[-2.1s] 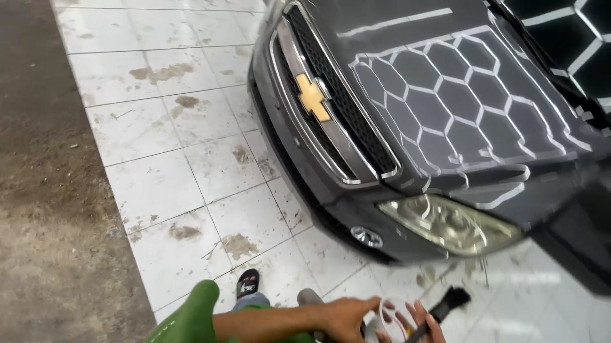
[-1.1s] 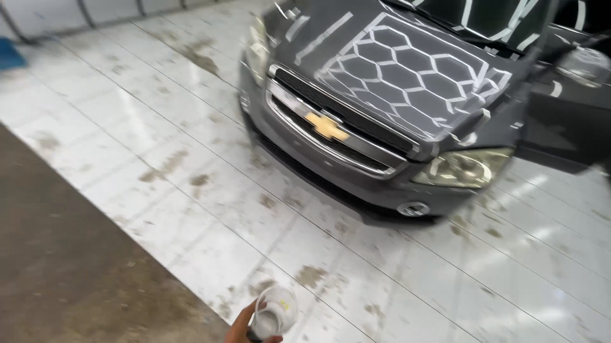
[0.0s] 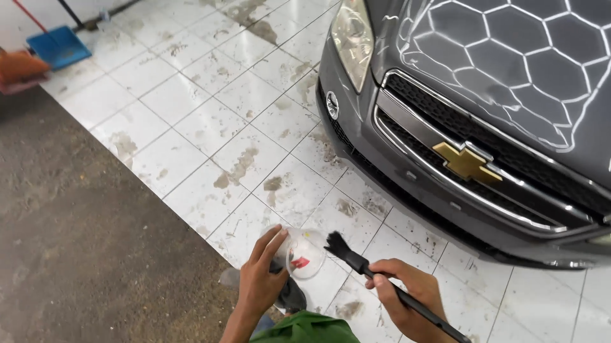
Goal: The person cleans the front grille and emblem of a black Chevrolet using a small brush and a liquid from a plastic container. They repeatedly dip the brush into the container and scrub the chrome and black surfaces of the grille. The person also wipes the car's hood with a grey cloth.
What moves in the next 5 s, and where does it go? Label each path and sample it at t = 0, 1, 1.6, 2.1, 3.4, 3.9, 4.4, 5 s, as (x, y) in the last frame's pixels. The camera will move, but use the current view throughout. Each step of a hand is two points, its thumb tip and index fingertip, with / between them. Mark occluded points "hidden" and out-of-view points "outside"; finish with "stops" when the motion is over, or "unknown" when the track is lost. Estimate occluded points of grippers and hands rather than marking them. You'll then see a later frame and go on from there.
clear plastic cup: (300, 252) (350, 97) (388, 69) (400, 66) (376, 44) (386, 41) (389, 47) (393, 48)
black detailing brush: (391, 288) (362, 120) (397, 84) (398, 69) (392, 79) (403, 76) (425, 87) (446, 89)
grey cloth: (283, 295) (310, 85) (366, 72) (378, 64) (356, 45) (367, 45) (371, 54) (374, 54)
left hand: (295, 261)/(286, 233) (342, 107)/(355, 84) (379, 73)/(395, 56) (391, 74)/(408, 55) (368, 47)/(384, 40) (379, 45)/(394, 37) (383, 53)/(396, 43) (387, 56)/(399, 47)
right hand: (378, 275)/(370, 270) (361, 118)/(359, 121) (394, 83)/(396, 76) (397, 68)/(400, 63) (394, 77)/(400, 73) (404, 75)/(413, 68) (423, 85)/(432, 78) (458, 82)/(434, 89)

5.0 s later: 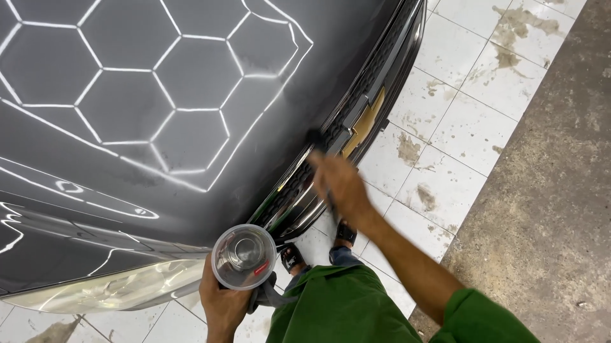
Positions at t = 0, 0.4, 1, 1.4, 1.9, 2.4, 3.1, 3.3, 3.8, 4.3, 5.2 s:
clear plastic cup: (243, 256) (260, 249) (311, 223) (349, 203) (381, 153) (382, 116) (373, 101) (381, 85) (401, 61) (410, 51) (413, 50)
black detailing brush: (325, 174) (338, 158) (377, 111) (381, 106) (380, 115) (422, 39) (433, 14) (426, 43) outside outside outside
grey cloth: (267, 295) (282, 289) (333, 261) (368, 246) (388, 197) (403, 146) (404, 123) (416, 107) (437, 81) (445, 72) (449, 70)
left hand: (264, 269)/(235, 242) (278, 262)/(245, 232) (330, 239)/(296, 208) (362, 217)/(331, 185) (392, 168)/(364, 136) (396, 128)/(363, 100) (394, 106)/(355, 88) (405, 89)/(362, 73) (423, 67)/(381, 48) (432, 54)/(390, 38) (436, 57)/(394, 38)
right hand: (316, 158)/(318, 187) (331, 157)/(331, 160) (371, 107)/(371, 111) (374, 104)/(376, 111) (369, 109)/(372, 114) (415, 36)/(416, 39) (425, 11)/(428, 17) (417, 40)/(419, 45) outside outside outside

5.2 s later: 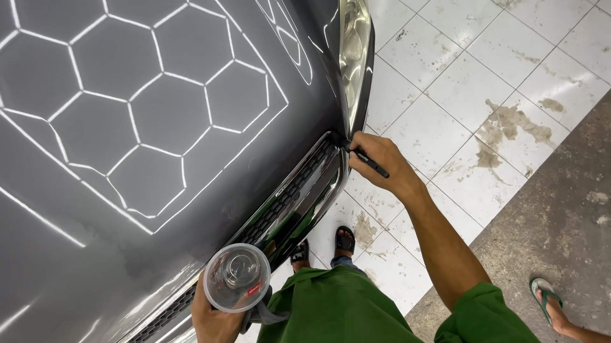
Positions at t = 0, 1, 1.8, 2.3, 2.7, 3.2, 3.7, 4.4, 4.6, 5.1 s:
black detailing brush: (361, 155) (365, 150) (369, 152) (360, 161) (356, 164) (351, 174) (348, 164) (349, 168) (348, 168) (359, 160)
grey cloth: (264, 313) (269, 320) (267, 323) (270, 325) (269, 324) (269, 320) (267, 320) stops
left hand: (259, 289)/(224, 255) (266, 295)/(231, 259) (264, 297)/(229, 263) (268, 298)/(231, 266) (265, 296)/(229, 266) (266, 293)/(232, 259) (264, 292)/(229, 258) (262, 293)/(226, 259) stops
right hand: (350, 156)/(357, 157) (356, 150)/(357, 153) (356, 148)/(358, 151) (345, 156)/(347, 157) (338, 165)/(340, 167) (334, 172)/(336, 172) (335, 160)/(336, 163) (331, 166)/(333, 168) (332, 163)/(332, 166) (351, 154)/(352, 155)

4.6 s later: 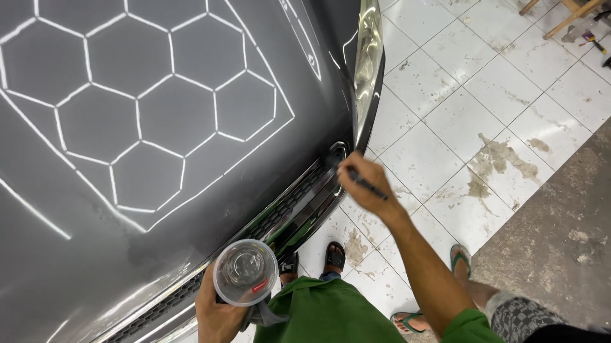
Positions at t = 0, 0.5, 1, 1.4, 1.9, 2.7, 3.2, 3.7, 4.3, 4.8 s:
clear plastic cup: (245, 272) (241, 272) (243, 271) (244, 271) (246, 283) (207, 330) outside outside outside outside
black detailing brush: (355, 176) (366, 170) (349, 190) (351, 192) (320, 223) (301, 235) (231, 303) (218, 315) (185, 335) outside
grey cloth: (264, 315) (263, 313) (262, 313) (264, 313) (269, 322) outside outside outside outside outside
left hand: (264, 286)/(233, 250) (260, 286)/(229, 251) (261, 286)/(229, 249) (261, 286)/(230, 249) (262, 295)/(230, 262) outside/(196, 309) outside outside outside outside
right hand: (341, 170)/(341, 173) (359, 164)/(360, 165) (336, 187)/(335, 189) (339, 183)/(336, 182) (309, 219)/(308, 222) (288, 230)/(290, 231) (220, 298)/(223, 298) (207, 309)/(211, 305) (172, 327)/(179, 318) outside

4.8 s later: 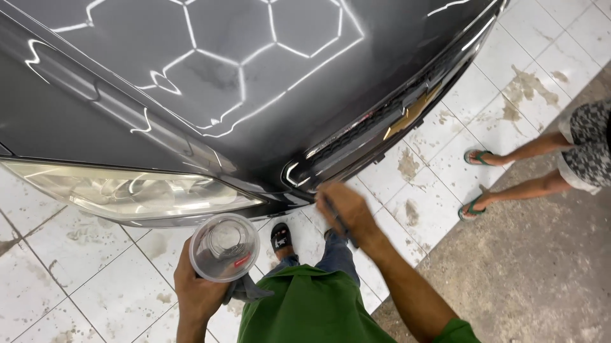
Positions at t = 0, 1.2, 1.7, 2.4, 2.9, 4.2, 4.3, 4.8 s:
black detailing brush: (330, 208) (312, 212) (305, 209) (321, 197) (319, 208) (323, 205) (326, 202) (319, 206)
grey cloth: (247, 290) (245, 295) (240, 300) (236, 304) (239, 305) (245, 294) stops
left hand: (241, 262)/(213, 228) (243, 265)/(218, 229) (238, 270)/(212, 235) (236, 274)/(210, 238) (241, 273)/(215, 237) (246, 264)/(221, 225) stops
right hand: (318, 199)/(317, 200) (300, 208)/(301, 203) (300, 210)/(302, 196) (312, 190)/(314, 184) (311, 206)/(309, 194) (312, 197)/(312, 202) (318, 194)/(315, 199) (310, 198)/(308, 204)

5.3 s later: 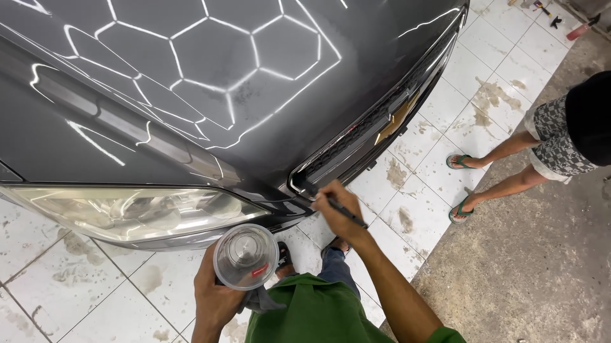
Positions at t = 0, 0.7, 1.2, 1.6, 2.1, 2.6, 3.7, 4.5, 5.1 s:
clear plastic cup: (245, 256) (250, 254) (253, 254) (253, 255) (255, 256) (248, 257) (254, 253) (253, 255) (261, 251)
black detailing brush: (333, 203) (328, 209) (334, 200) (337, 195) (323, 210) (339, 192) (338, 190) (339, 191) (334, 206)
left hand: (262, 271)/(233, 236) (266, 269)/(240, 233) (269, 271)/(243, 233) (267, 272)/(242, 235) (270, 272)/(246, 236) (263, 274)/(237, 237) (269, 268)/(245, 231) (267, 270)/(244, 236) (274, 268)/(250, 232)
right hand: (315, 198)/(318, 200) (314, 200)/(315, 204) (321, 191)/(322, 195) (319, 189)/(321, 192) (310, 202)/(310, 208) (329, 183)/(329, 184) (324, 183)/(326, 187) (330, 185)/(331, 191) (323, 192)/(322, 198)

